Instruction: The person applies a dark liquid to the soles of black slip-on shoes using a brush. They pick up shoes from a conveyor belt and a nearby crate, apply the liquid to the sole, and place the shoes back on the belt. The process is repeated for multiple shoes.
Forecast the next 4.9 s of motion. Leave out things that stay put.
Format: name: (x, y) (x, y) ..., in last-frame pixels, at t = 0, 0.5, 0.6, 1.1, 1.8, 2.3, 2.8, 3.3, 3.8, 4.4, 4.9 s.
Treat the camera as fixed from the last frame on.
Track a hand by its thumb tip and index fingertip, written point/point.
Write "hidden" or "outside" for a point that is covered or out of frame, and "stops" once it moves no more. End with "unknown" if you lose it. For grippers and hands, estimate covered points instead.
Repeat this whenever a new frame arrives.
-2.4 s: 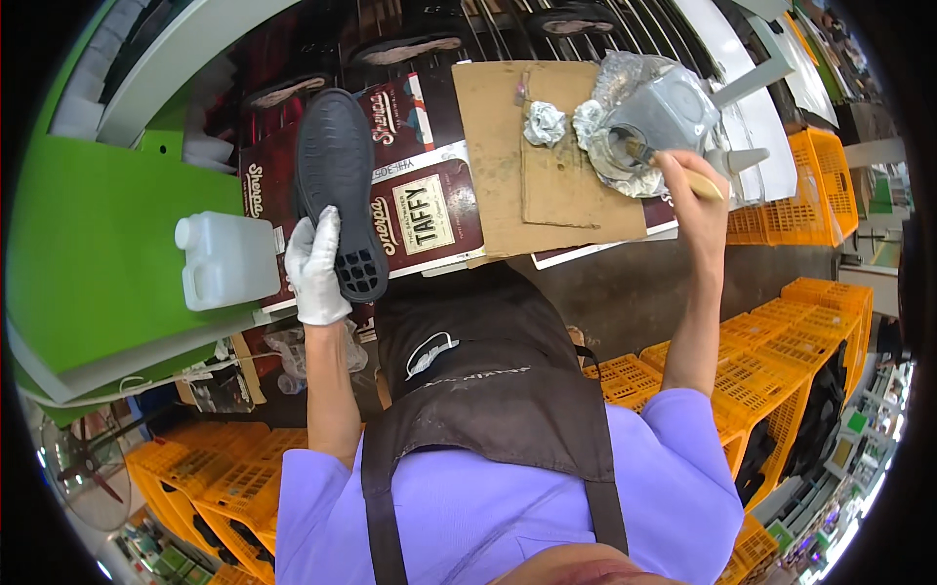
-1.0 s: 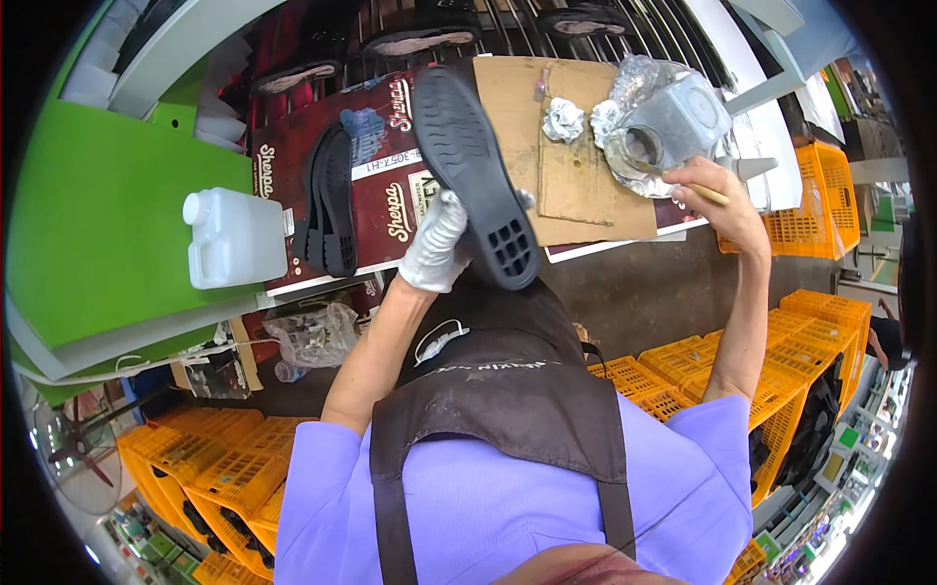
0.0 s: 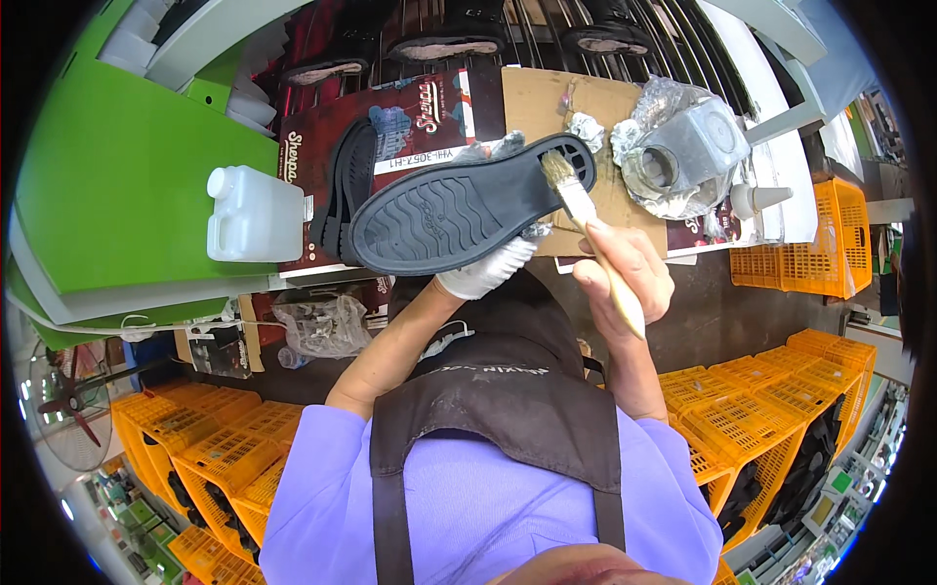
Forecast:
wooden-handled brush: (589, 227) (561, 236) (555, 236) (530, 253) (500, 260) (488, 265) (497, 259) (537, 223) (564, 196) (545, 219) (522, 244)
black rubber shoe sole: (471, 209) (478, 215) (477, 216) (485, 217) (500, 220) (509, 225) (522, 230) (525, 248) (515, 253) (491, 244) (481, 232)
left hand: (536, 227)/(533, 186) (544, 238)/(538, 188) (542, 235)/(544, 195) (544, 247)/(543, 197) (542, 270)/(545, 233) (546, 283)/(551, 256) (543, 292)/(548, 274) (535, 316)/(555, 287) (505, 292)/(532, 263) (447, 235)/(509, 246) (436, 210)/(492, 209)
right hand: (560, 268)/(593, 221) (534, 268)/(562, 220) (528, 270)/(558, 223) (501, 284)/(529, 237) (477, 294)/(503, 246) (467, 297)/(489, 251) (481, 280)/(491, 242) (527, 233)/(528, 209) (551, 201)/(553, 183) (532, 229)/(533, 208) (511, 257)/(510, 235)

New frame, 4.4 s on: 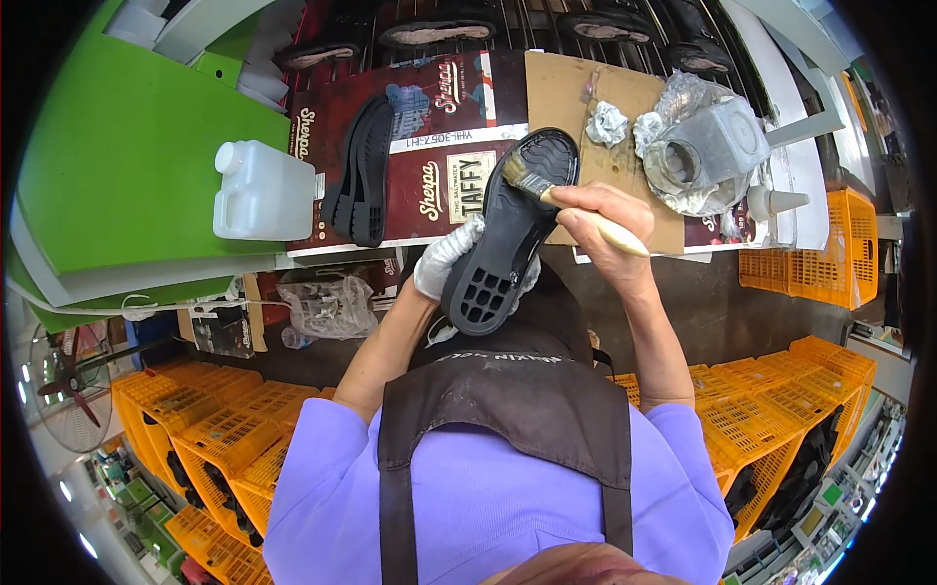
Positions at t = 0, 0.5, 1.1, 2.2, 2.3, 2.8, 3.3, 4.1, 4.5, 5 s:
wooden-handled brush: (571, 206) (547, 231) (533, 251) (530, 262) (532, 262) (542, 267) (609, 253) (607, 226) (611, 204) (597, 219)
black rubber shoe sole: (512, 230) (501, 216) (487, 193) (506, 229) (506, 236) (519, 271) (514, 266) (514, 250) (521, 247) (496, 224)
left hand: (467, 218)/(531, 232) (456, 191)/(514, 193) (441, 169)/(496, 158) (524, 266)/(534, 218) (523, 275)/(534, 226) (518, 257)/(541, 256) (501, 223)/(533, 266) (465, 200)/(526, 222) (498, 225)/(540, 241) (470, 218)/(518, 228)
right hand: (557, 216)/(559, 195) (534, 244)/(534, 221) (518, 266)/(516, 240) (547, 298)/(523, 258) (552, 290)/(522, 262) (572, 284)/(541, 275) (622, 274)/(603, 267) (606, 247)/(592, 229) (602, 207)/(599, 194) (582, 228)/(577, 217)

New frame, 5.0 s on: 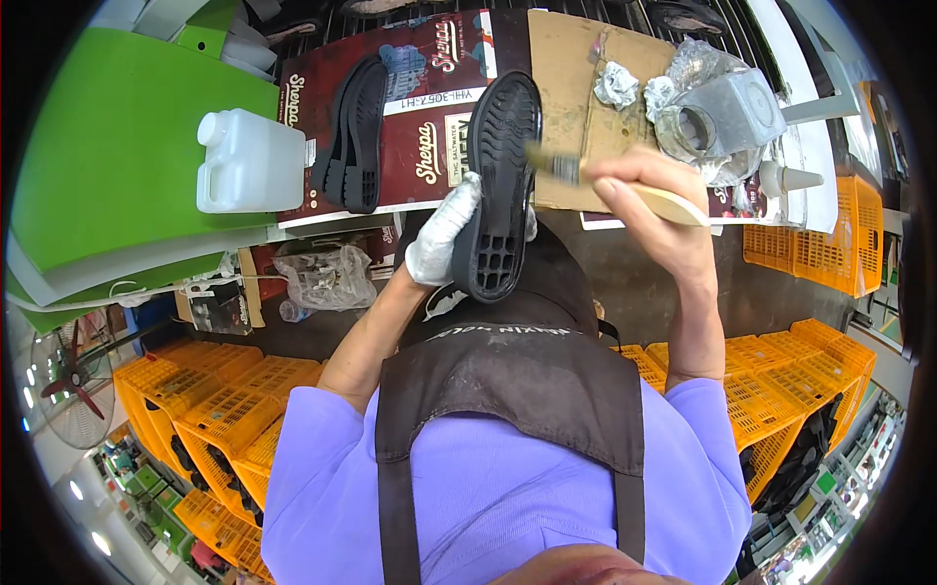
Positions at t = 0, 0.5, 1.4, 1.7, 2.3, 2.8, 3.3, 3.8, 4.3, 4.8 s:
wooden-handled brush: (612, 181) (563, 203) (531, 286) (562, 142) (521, 277) (543, 199) (565, 140) (587, 208) (758, 221) (720, 226)
black rubber shoe sole: (499, 186) (499, 198) (484, 173) (496, 183) (485, 182) (489, 182) (492, 179) (501, 162) outside hidden
left hand: (470, 180)/(523, 190) (447, 181)/(510, 195) (444, 159)/(505, 169) (471, 184)/(513, 185) (440, 158)/(505, 164) (447, 165)/(504, 172) (455, 176)/(509, 186) (460, 153)/(517, 159) outside (642, 22)/(644, 17)
right hand: (595, 191)/(590, 179) (568, 229)/(549, 216) (529, 304)/(516, 297) (551, 125)/(546, 139) (545, 295)/(512, 292) (539, 221)/(532, 201) (556, 125)/(551, 139) (577, 227)/(575, 207) (765, 229)/(760, 215) (718, 220)/(710, 206)

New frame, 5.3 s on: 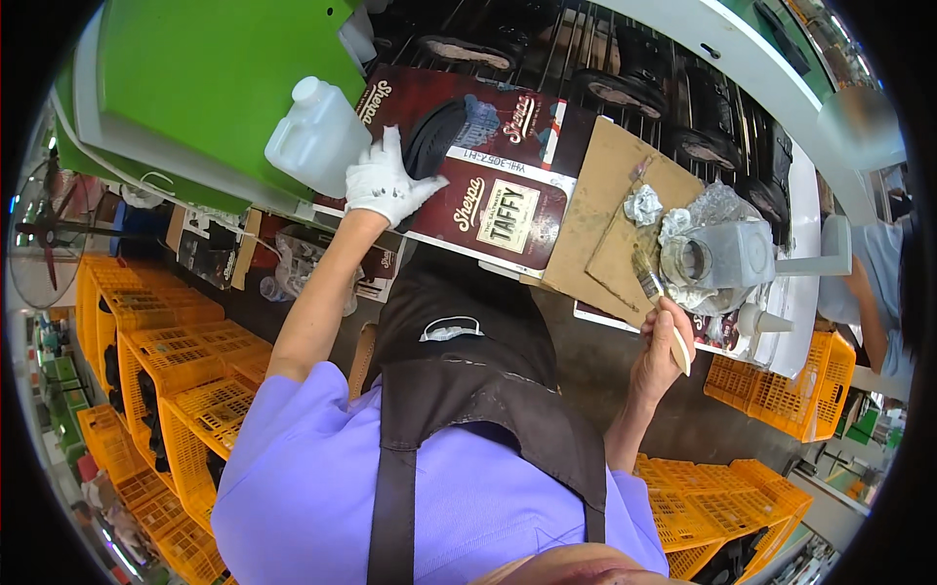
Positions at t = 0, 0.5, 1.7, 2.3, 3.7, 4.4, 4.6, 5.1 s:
wooden-handled brush: (663, 310) (710, 313) (715, 296) (724, 299) (641, 288) (606, 278) (596, 281) (587, 279)
black rubber shoe sole: (430, 143) (441, 180) (552, 213) (559, 197) (578, 236) (575, 233) (578, 236) (583, 242)
left hand: (434, 177)/(395, 143) (432, 183)/(394, 163) (502, 179)/(557, 204) (571, 242)/(573, 192) (597, 276)/(608, 243) (600, 279)/(609, 238) stops
right hand: (663, 313)/(659, 301) (708, 307)/(708, 298) (709, 286)/(707, 284) (723, 302)/(722, 292) (612, 304)/(644, 273) (571, 298)/(605, 264) (563, 299)/(598, 265) (575, 299)/(587, 261)

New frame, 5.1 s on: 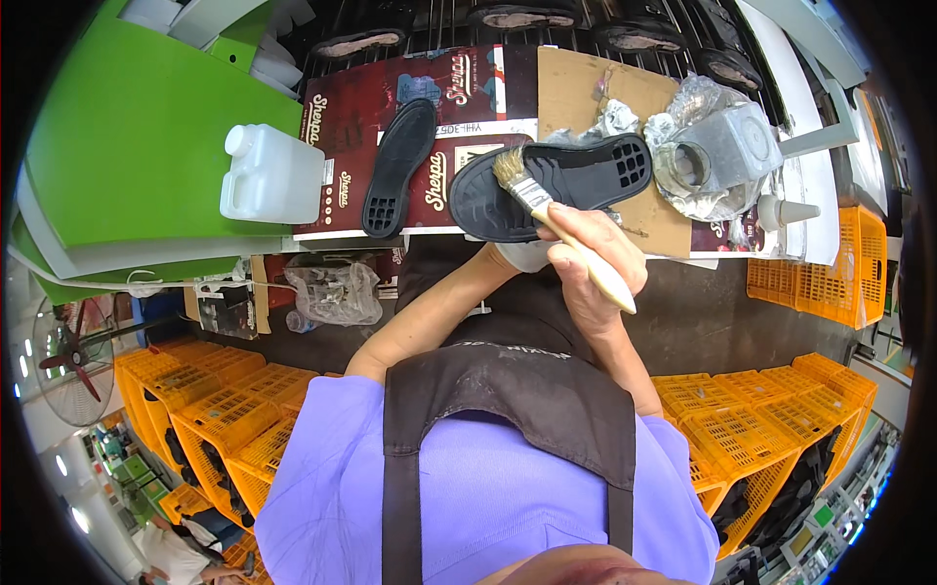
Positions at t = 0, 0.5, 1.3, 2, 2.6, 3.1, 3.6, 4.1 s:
wooden-handled brush: (559, 227) (601, 227) (587, 224) (549, 233) (556, 229) (580, 204) (594, 183) (593, 196)
black rubber shoe sole: (549, 186) (537, 177) (539, 182) (552, 189) (561, 197) (564, 220) (569, 240) (558, 241)
left hand: (592, 222)/(585, 167) (596, 209)/(583, 145) (587, 217)/(578, 150) (587, 233)/(584, 191) (583, 255)/(583, 238) (599, 277)/(606, 247) (579, 304)/(602, 256) (550, 300)/(583, 241)
right hand: (548, 255)/(556, 205) (577, 258)/(606, 222) (565, 225)/(588, 210) (524, 238)/(542, 217) (532, 236)/(542, 217) (565, 218)/(565, 205) (587, 193)/(577, 180) (584, 202)/(575, 192)

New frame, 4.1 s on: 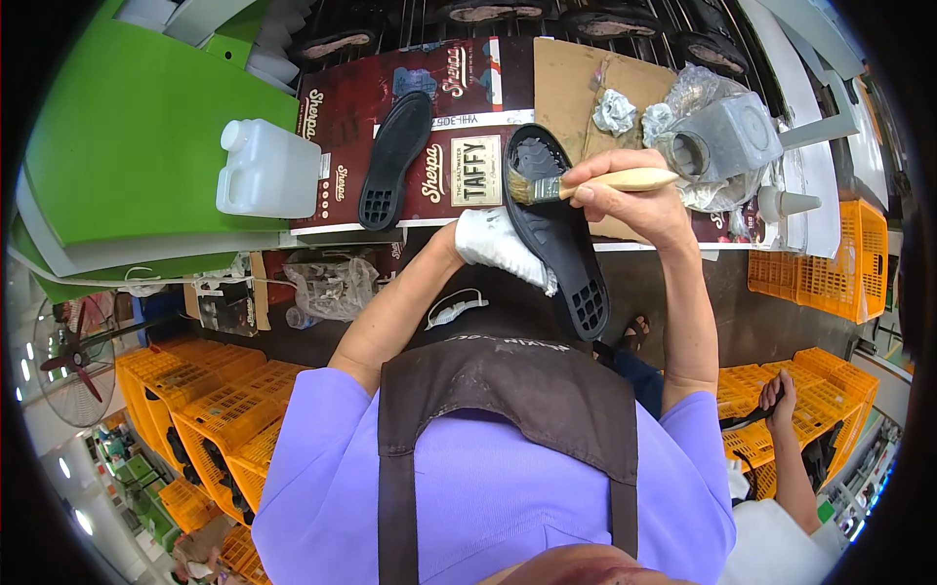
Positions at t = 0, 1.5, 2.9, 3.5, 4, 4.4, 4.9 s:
wooden-handled brush: (589, 184) (591, 209) (561, 211) (568, 231) (588, 245) (626, 233) (632, 184)
black rubber shoe sole: (555, 231) (530, 156) (525, 175) (533, 224) (553, 253) (534, 245) (513, 151)
left hand: (547, 291)/(580, 231) (490, 146)/(525, 142) (496, 145)/(537, 142) (535, 202)/(567, 216) (535, 255)/(569, 228) (524, 199)/(555, 237) (492, 139)/(513, 138)
right hand: (579, 190)/(570, 181) (576, 210)/(567, 199) (554, 220)/(543, 204) (576, 254)/(559, 238) (600, 267)/(584, 255) (631, 254)/(617, 244) (632, 201)/(623, 183)

